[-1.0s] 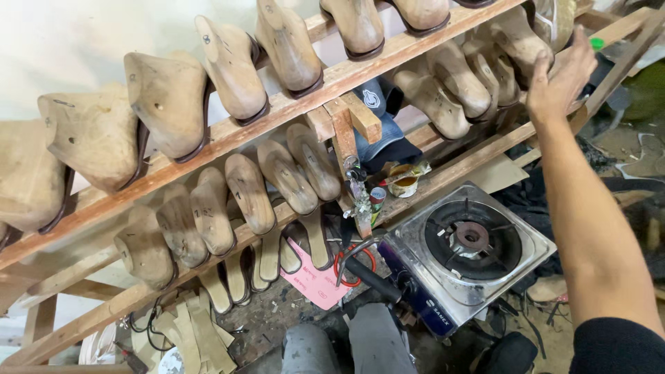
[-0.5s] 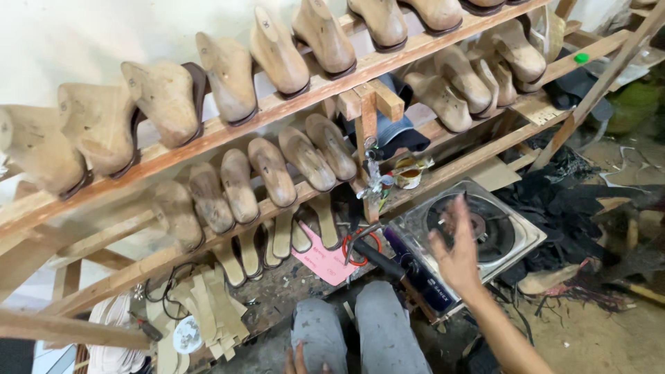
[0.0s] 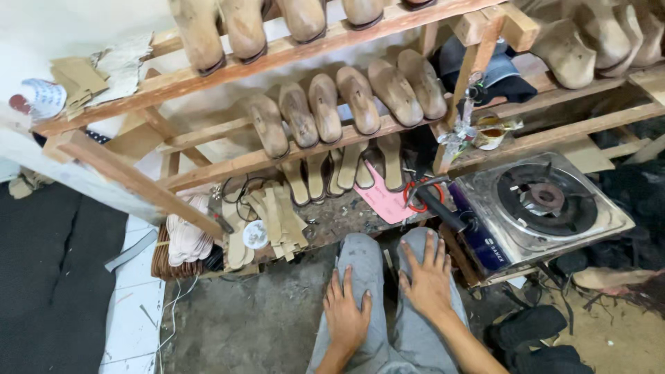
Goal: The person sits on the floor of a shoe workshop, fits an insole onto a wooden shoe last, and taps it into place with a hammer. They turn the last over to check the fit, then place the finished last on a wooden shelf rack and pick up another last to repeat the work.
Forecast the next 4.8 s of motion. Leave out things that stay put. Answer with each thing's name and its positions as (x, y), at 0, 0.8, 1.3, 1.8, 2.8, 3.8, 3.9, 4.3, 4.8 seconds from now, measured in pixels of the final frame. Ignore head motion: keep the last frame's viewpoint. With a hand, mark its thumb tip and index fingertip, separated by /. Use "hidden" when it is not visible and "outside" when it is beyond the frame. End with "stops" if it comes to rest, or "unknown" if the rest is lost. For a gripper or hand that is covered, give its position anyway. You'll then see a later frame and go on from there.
left hand: (367, 293)/(346, 267) (363, 289)/(334, 262) (368, 292)/(353, 259) (373, 257)/(361, 231) (363, 167)/(343, 152) (356, 169)/(338, 162) (357, 170)/(340, 163) (362, 170)/(337, 152) (404, 170)/(385, 155)
right hand: (401, 274)/(405, 240) (401, 270)/(404, 239) (403, 271)/(406, 240) (399, 266)/(405, 233) (416, 235)/(424, 226) (414, 232)/(422, 227) (413, 233)/(420, 227) (412, 233)/(419, 226) (411, 229)/(416, 222)

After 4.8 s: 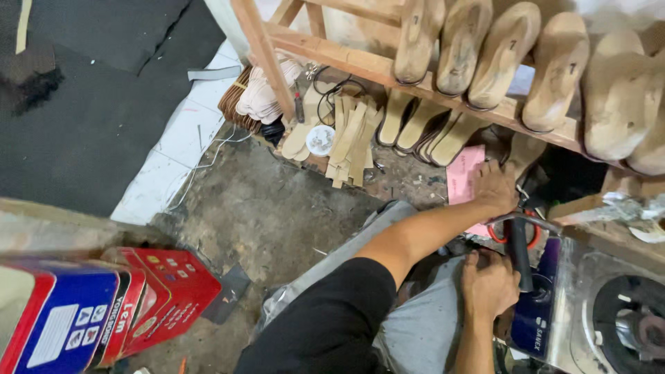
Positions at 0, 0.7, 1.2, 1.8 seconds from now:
tan insole with dark edge: (523, 156) (524, 154) (511, 163) (511, 163)
left hand: (521, 191)/(516, 159) (528, 187)/(525, 146) (470, 215)/(484, 182) (377, 261)/(384, 223)
right hand: (474, 253)/(485, 251) (474, 254)/(485, 251) (475, 253)/(489, 252) (484, 270)/(501, 257)

